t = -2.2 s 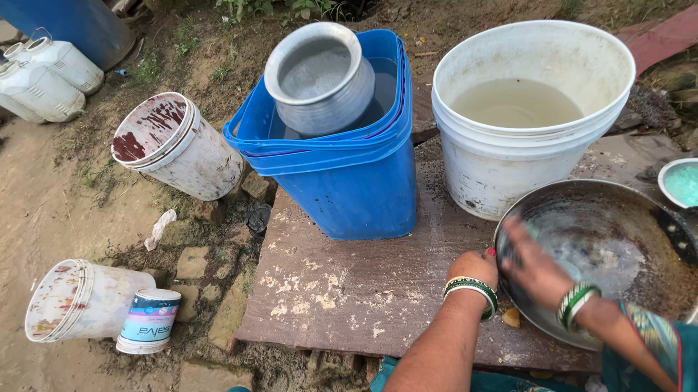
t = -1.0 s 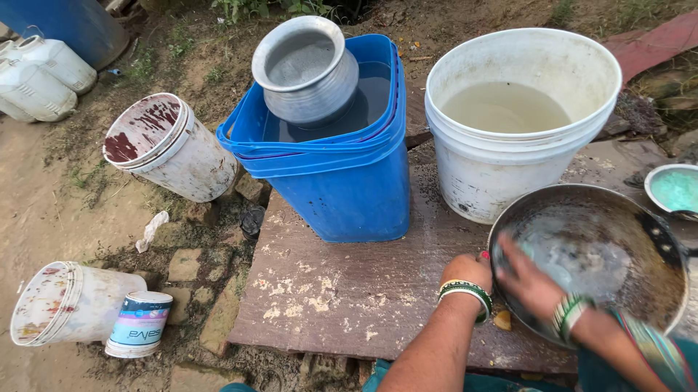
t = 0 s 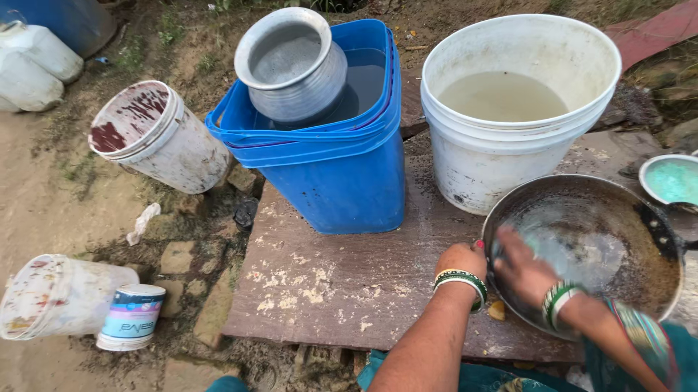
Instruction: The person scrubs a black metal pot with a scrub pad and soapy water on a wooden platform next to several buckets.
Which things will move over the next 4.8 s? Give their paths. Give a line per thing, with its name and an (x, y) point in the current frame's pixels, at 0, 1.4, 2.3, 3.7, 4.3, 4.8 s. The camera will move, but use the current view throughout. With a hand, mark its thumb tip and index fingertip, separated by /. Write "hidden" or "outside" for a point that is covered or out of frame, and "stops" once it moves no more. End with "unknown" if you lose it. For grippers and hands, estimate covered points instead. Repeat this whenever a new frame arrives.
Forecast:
black metal pot with loop handles: (581, 255) (577, 247) (574, 244) (548, 233) stops
green scrub pad with steel wool: (520, 242) (527, 241) (541, 265) hidden (562, 244) (521, 267)
left hand: (478, 243)/(473, 255) (476, 240)/(468, 252) (474, 243)/(466, 251) (510, 178)/(488, 191) (502, 254)/(468, 226) (495, 195)/(496, 189)
right hand: (497, 263)/(501, 228) (500, 263)/(504, 228) (520, 297)/(502, 259) (497, 274)/(484, 251) (534, 276)/(526, 237) (503, 289)/(490, 253)

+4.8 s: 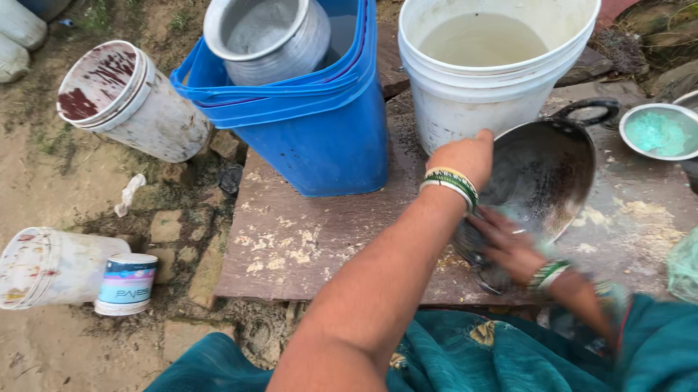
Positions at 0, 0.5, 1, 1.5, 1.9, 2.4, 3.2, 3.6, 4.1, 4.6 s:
black metal pot with loop handles: (527, 192) (548, 181) (567, 169) (584, 165) (572, 165) (575, 158) (565, 157) (570, 154) (576, 157) (575, 150)
green scrub pad with steel wool: (504, 224) (538, 225) (564, 207) (569, 206) (573, 205) (571, 200) (568, 191) (570, 223) (619, 153) (588, 174)
left hand: (478, 153)/(480, 147) (490, 156)/(490, 147) (482, 216)/(471, 221) (505, 165)/(509, 183) (511, 143)/(493, 158) (506, 147)/(490, 161) (504, 146)/(490, 161) (505, 144)/(488, 158) (512, 148)/(497, 163) (512, 149)/(495, 165)
right hand: (486, 246)/(473, 212) (493, 228)/(492, 196) (525, 227)/(518, 195) (508, 185)/(505, 167) (542, 233)/(518, 202) (490, 206)/(488, 181) (540, 229)/(516, 189) (506, 213)/(508, 187) (577, 185)/(566, 146) (531, 157)/(573, 130)

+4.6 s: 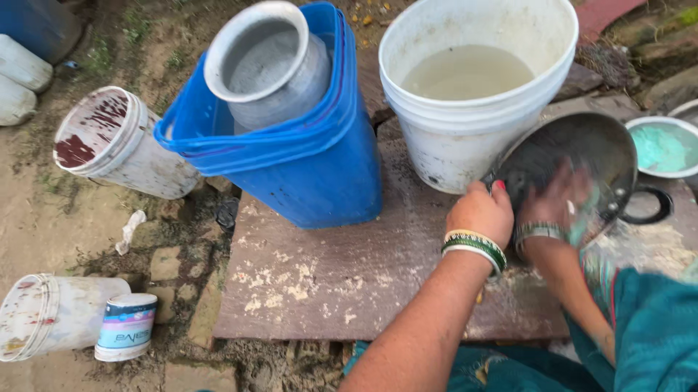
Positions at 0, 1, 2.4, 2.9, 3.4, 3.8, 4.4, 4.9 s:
black metal pot with loop handles: (562, 183) (567, 195) (487, 235) (475, 236) (472, 241) (472, 244) (480, 258) (484, 256)
green scrub pad with steel wool: (580, 198) hidden hidden (541, 167) (555, 176) (554, 215) (554, 217) (560, 213)
left hand: (498, 183)/(483, 198) (491, 181)/(478, 195) (407, 175)/(402, 195) (390, 179)/(401, 198) (393, 176)/(401, 194) (431, 184)/(421, 187) (433, 182)/(433, 217) (436, 177)/(438, 209)
right hand: (521, 182)/(561, 154) (497, 246)/(497, 221) (504, 153)/(495, 142) (489, 164)/(483, 151) (472, 171)/(469, 157) (525, 156)/(514, 153) (511, 157)/(503, 155) (520, 154)/(512, 151)

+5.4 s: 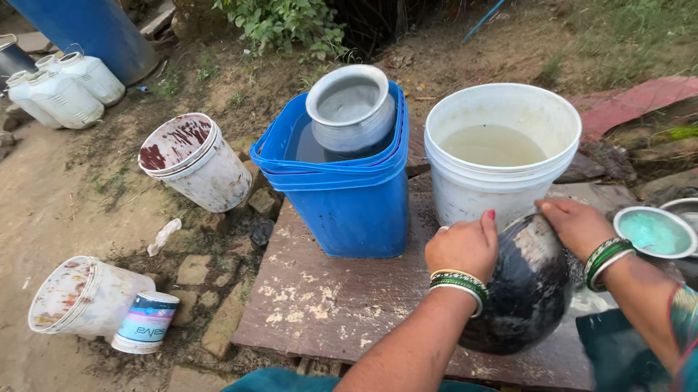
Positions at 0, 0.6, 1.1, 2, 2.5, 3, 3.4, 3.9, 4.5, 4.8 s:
black metal pot with loop handles: (517, 283) (523, 287) (517, 290) (506, 296) (510, 294) (508, 292) (502, 290) (490, 286) (539, 280) (544, 282)
green scrub pad with steel wool: (574, 261) (578, 257) (574, 263) (580, 256) (585, 255) (569, 237) (569, 272) (551, 271) (605, 229) (592, 235)
left hand: (490, 214)/(481, 242) (500, 218)/(490, 246) (492, 219)/(481, 247) (488, 221)/(477, 243) (490, 218)/(482, 243) (483, 221)/(475, 248) (468, 226)/(460, 251) (443, 225)/(440, 252) (500, 225)/(502, 253) (516, 223)/(521, 245)
right hand: (541, 206)/(535, 203) (546, 203)/(535, 202) (537, 204)/(528, 207) (513, 241)/(508, 232) (508, 242)/(505, 226) (518, 228)/(514, 220) (531, 217)/(521, 217) (525, 222)/(521, 221) (562, 217)/(555, 210) (551, 223)/(541, 211)

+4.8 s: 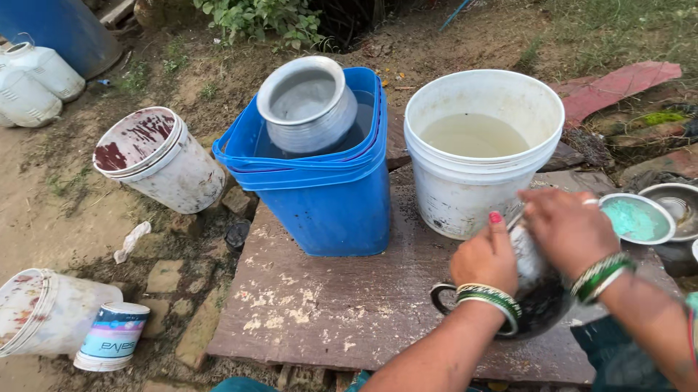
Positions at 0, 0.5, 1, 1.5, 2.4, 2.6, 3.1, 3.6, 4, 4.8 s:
black metal pot with loop handles: (527, 274) (521, 284) (533, 288) (545, 283) (552, 285) (545, 288) (540, 274) (527, 275) (527, 268) (513, 284)
green scrub pad with steel wool: (573, 223) (587, 238) (596, 238) (585, 239) (607, 281) (584, 261) (595, 271) (551, 227) (609, 224) (524, 212)
left hand: (496, 215)/(503, 237) (497, 223)/(505, 240) (507, 224)/(516, 248) (525, 229)/(524, 252) (519, 249)/(512, 266) (525, 241)/(519, 260) (517, 236)/(509, 253) (520, 211)/(498, 234) (526, 219)/(495, 234) (514, 224)/(497, 236)
right hand: (532, 213)/(522, 200) (515, 236)/(506, 217) (520, 236)/(515, 222) (548, 222)/(542, 217) (578, 226)/(564, 229) (559, 226)/(554, 224) (563, 218)/(555, 218) (533, 237)/(545, 201) (590, 209)/(598, 207) (519, 232)/(513, 210)

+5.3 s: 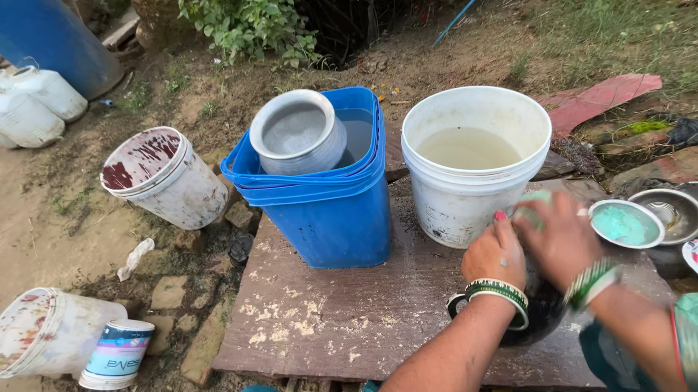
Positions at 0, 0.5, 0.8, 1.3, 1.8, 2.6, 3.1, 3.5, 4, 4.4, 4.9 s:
black metal pot with loop handles: (527, 281) (542, 281) (540, 272) (537, 283) (540, 287) (551, 280) (547, 275) (533, 288) (527, 292) (543, 281) (541, 278)
green scrub pad with steel wool: (532, 205) (561, 205) (569, 201) (560, 201) (551, 204) (588, 215) (582, 209) (534, 205) (520, 220) (572, 214) (587, 219)
left hand: (501, 214)/(511, 238) (517, 223)/(519, 241) (517, 226)/(514, 252) (518, 232)/(515, 257) (520, 235)/(515, 258) (524, 235)/(517, 258) (522, 239)/(515, 249) (515, 227)/(511, 250) (509, 222)/(512, 241) (520, 239)/(518, 260) (516, 235)/(512, 253)
right hand: (526, 222)/(527, 208) (540, 212)/(548, 201) (555, 204)/(561, 201) (539, 213)/(544, 202) (538, 231)/(537, 217) (572, 212)/(566, 213) (563, 201)/(560, 202) (527, 233)/(523, 220) (528, 233)/(521, 221) (559, 212)/(553, 209) (562, 212)/(556, 215)

